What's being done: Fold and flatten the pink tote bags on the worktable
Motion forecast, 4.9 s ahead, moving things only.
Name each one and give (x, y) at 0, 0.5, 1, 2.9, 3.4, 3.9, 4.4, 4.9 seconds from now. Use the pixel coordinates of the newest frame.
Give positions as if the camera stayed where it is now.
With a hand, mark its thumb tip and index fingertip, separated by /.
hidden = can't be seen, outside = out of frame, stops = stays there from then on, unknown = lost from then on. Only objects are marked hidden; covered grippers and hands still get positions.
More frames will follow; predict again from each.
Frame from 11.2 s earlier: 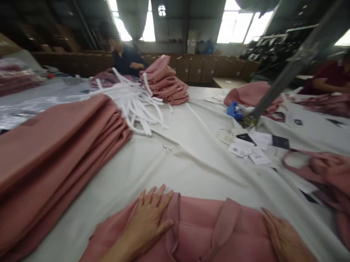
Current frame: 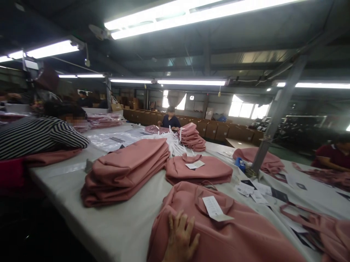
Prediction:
pink tote bag with white tag: (221, 229) (226, 242) (226, 250) (226, 249) (231, 253) (217, 246) (208, 243) (206, 249)
left hand: (197, 232)/(195, 219) (195, 233)/(195, 219) (198, 234)/(195, 219) (197, 233)/(195, 218) (173, 215)/(169, 203) (171, 204)/(166, 207) outside/(213, 232) outside/(205, 251)

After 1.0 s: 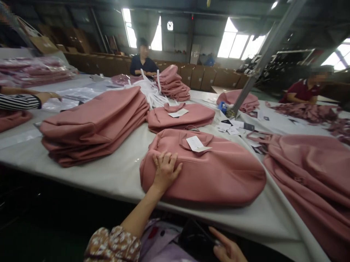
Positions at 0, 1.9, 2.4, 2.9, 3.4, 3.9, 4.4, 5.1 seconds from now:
pink tote bag with white tag: (202, 167) (202, 167) (206, 169) (196, 166) (189, 166) (187, 170) (191, 168) (204, 172)
left hand: (180, 163)/(177, 154) (179, 162)/(176, 154) (153, 155)/(149, 147) (153, 147)/(150, 150) (185, 185)/(193, 159) (194, 177)/(186, 171) (202, 169)/(192, 161) (167, 173)/(168, 175)

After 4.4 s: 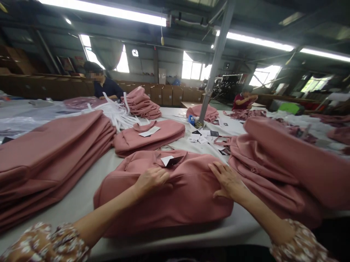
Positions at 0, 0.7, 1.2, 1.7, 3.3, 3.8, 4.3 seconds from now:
pink tote bag with white tag: (165, 189) (180, 189) (176, 186) (181, 180) (167, 174) (176, 164) (165, 178)
left hand: (175, 187)/(165, 182) (140, 204)/(141, 206) (139, 175)/(141, 179) (142, 179)/(146, 178) (157, 218)/(167, 197) unknown
right hand: (216, 191)/(210, 165) (221, 191)/(214, 183) (223, 176)/(217, 171) (179, 181)/(179, 168) (189, 208)/(183, 194) (213, 183)/(210, 165) (217, 182)/(211, 181)

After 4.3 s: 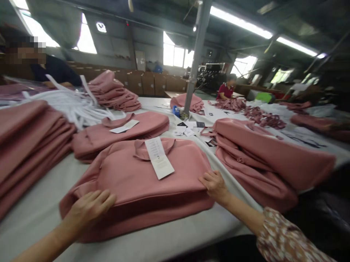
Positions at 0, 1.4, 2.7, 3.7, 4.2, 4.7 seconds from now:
pink tote bag with white tag: (143, 186) (141, 187) (141, 186) (151, 186) (156, 179) (154, 183)
left hand: (104, 199)/(109, 203) (161, 221)/(173, 213) (152, 223)/(167, 213) (148, 230)/(166, 219) unknown
right hand: (205, 179)/(199, 179) (175, 235)/(170, 211) (230, 204)/(226, 186) (205, 153)/(201, 158) (208, 149)/(206, 159) (213, 181)/(208, 167)

